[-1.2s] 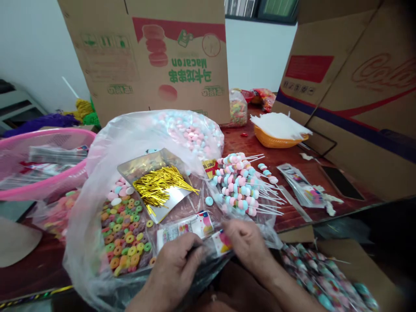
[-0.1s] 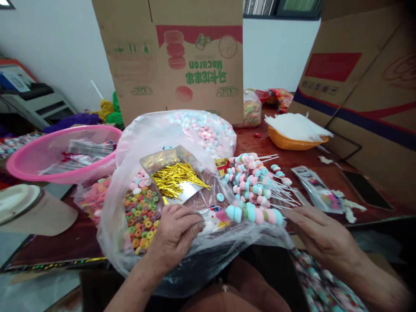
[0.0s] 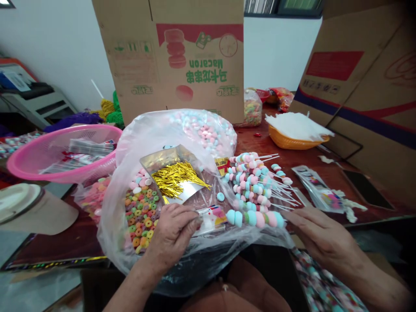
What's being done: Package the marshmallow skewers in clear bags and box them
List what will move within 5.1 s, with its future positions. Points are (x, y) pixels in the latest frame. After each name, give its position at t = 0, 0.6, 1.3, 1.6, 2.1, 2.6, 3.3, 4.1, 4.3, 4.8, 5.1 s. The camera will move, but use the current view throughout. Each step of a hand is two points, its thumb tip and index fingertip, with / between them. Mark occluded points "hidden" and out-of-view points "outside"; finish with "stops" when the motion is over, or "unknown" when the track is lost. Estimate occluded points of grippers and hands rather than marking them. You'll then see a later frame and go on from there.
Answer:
pastel marshmallow skewer: (257, 219) (256, 223) (242, 231) (231, 235) (226, 232) (200, 263) (179, 283) (163, 246) (166, 238) (181, 232) (184, 234)
clear printed candy bag: (207, 221) (211, 221) (221, 234) (228, 236) (225, 232) (199, 266) (178, 286) (162, 249) (165, 241) (180, 235) (183, 238)
gold twist tie: hidden hidden hidden hidden hidden hidden hidden (200, 185) (208, 183) (193, 210) (193, 213)
left hand: (199, 222)/(203, 224) (201, 220)/(203, 226) (230, 256)/(220, 224) (238, 252)/(232, 234) (231, 239)/(231, 198) (215, 236)/(213, 250) (204, 249)/(198, 266) (170, 216)/(173, 221) (173, 210)/(174, 213) (189, 207)/(189, 209) (194, 210)/(194, 211)
right hand: (294, 223)/(278, 215) (294, 229)/(276, 220) (279, 233)/(262, 234) (250, 233)/(246, 240) (234, 230)/(233, 238) (224, 222)/(220, 223) (201, 252)/(185, 245) (206, 186)/(205, 192) (210, 185)/(211, 192) (196, 217)/(194, 225) (192, 217)/(197, 226)

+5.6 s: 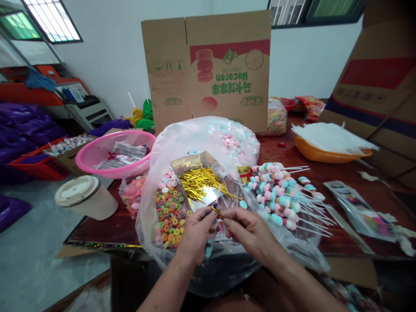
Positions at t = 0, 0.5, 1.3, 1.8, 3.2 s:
pastel marshmallow skewer: (211, 237) (215, 241) (225, 248) (208, 224) (234, 252)
clear printed candy bag: (210, 241) (215, 243) (224, 251) (208, 224) (233, 257)
gold twist tie: (216, 211) (219, 219) (232, 224) (225, 252) (237, 219)
left hand: (220, 211)/(218, 214) (225, 221)/(227, 225) (230, 225)/(228, 226) (173, 190)/(203, 191) (239, 219)/(235, 222)
right hand: (227, 222)/(225, 230) (220, 222)/(226, 230) (236, 232)/(236, 240) (233, 252)/(232, 259) (242, 225)/(236, 223)

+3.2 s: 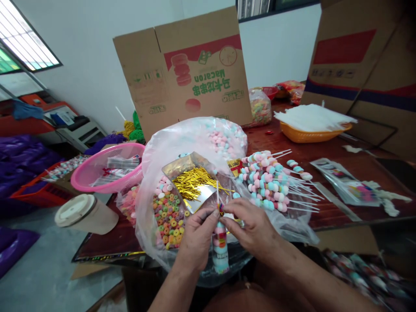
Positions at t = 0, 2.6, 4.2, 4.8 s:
left hand: (222, 210)/(222, 214) (219, 217)/(214, 208) unknown

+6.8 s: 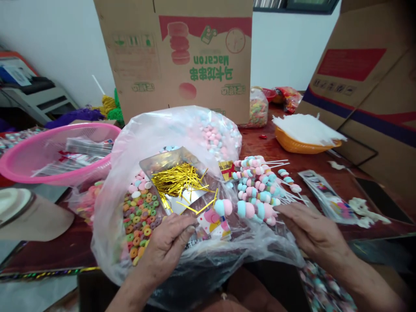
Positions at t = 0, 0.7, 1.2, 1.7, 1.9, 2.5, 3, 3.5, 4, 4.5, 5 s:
pastel marshmallow skewer: (248, 210) (248, 227) (245, 227) (231, 237) (227, 237) (220, 250) (223, 243) (201, 227) (199, 228) (209, 229) (202, 216)
clear printed candy bag: (205, 227) (209, 232) (211, 230) (216, 237) (222, 239) (212, 252) (221, 244) (199, 225) (197, 226) (207, 226) (198, 211)
left hand: (190, 231)/(199, 223) (196, 233)/(206, 226) (202, 234)/(211, 226) (231, 257)/(224, 240) (235, 264)/(233, 222) (223, 283)/(220, 264) (215, 249)/(228, 236) (188, 186)/(188, 187) (168, 188)/(182, 194) (203, 199)/(209, 210) (212, 206)/(221, 221)
right hand: (285, 217)/(272, 212) (292, 227)/(276, 220) (288, 233)/(273, 227) (266, 238)/(253, 243) (262, 237)/(253, 244) (266, 245)/(247, 241) (242, 249)/(242, 263) (221, 251)/(224, 270) (232, 257)/(221, 249) (220, 245)/(215, 263) (226, 241)/(218, 245)

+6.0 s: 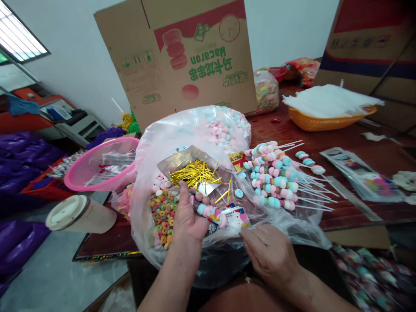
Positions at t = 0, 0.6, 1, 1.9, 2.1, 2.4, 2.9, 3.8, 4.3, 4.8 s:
pastel marshmallow skewer: (212, 213) (210, 197) (213, 197) (223, 229) (219, 248) (220, 251) (223, 244) (223, 243) (220, 233) (215, 247)
clear printed candy bag: (210, 212) (208, 195) (211, 194) (226, 227) (219, 248) (220, 253) (223, 246) (223, 246) (220, 233) (214, 249)
left hand: (182, 180)/(193, 193) (239, 208)/(241, 214) (220, 195)/(235, 204) (229, 231)/(233, 234) (229, 224)/(234, 236) (235, 220)/(237, 226) (229, 218)/(225, 217) (224, 227)/(226, 230) (224, 230)/(223, 233) (223, 237)/(228, 248)
right hand: (248, 237)/(239, 235) (230, 221)/(234, 238) (236, 224)/(233, 233) (246, 218)/(252, 229) (239, 214)/(243, 223) (235, 218)/(237, 224) (227, 215)/(224, 222) (227, 217)/(227, 224) (219, 226)/(222, 227) (218, 228)/(222, 204)

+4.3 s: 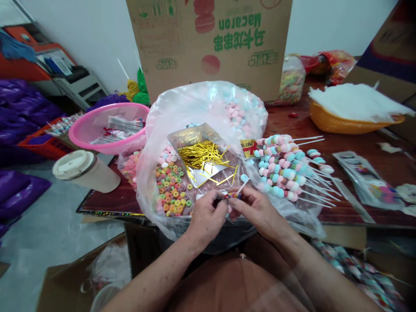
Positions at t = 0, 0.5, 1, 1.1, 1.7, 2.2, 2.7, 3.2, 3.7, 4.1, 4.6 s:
pastel marshmallow skewer: (226, 206) (219, 218) (210, 233) (211, 238) (187, 212) (201, 213) (209, 219) (208, 219) (213, 229) (214, 230) (211, 227)
clear printed candy bag: (226, 206) (218, 219) (209, 235) (209, 239) (186, 214) (200, 215) (208, 221) (208, 221) (213, 231) (214, 232) (211, 230)
gold twist tie: (225, 180) (225, 180) (225, 180) (225, 180) (214, 180) (202, 189) (213, 197) (214, 197) (216, 203) (219, 195) (220, 198)
left hand: (228, 205)/(228, 207) (229, 210)/(232, 221) (226, 216)/(223, 229) (228, 222)/(225, 232) (194, 191)/(194, 193) (205, 191)/(207, 193) (211, 199)/(212, 209) (210, 192)/(209, 206) (218, 201)/(209, 183) (218, 196)/(216, 201) (218, 197)/(215, 198)
right hand: (228, 200)/(228, 202) (225, 201)/(229, 183) (231, 217)/(215, 210) (232, 219)/(223, 216) (215, 176)/(217, 181) (210, 191)/(213, 198) (215, 198)/(218, 209) (214, 200)/(217, 209) (216, 209)/(210, 210) (215, 201)/(225, 210) (221, 202)/(224, 210)

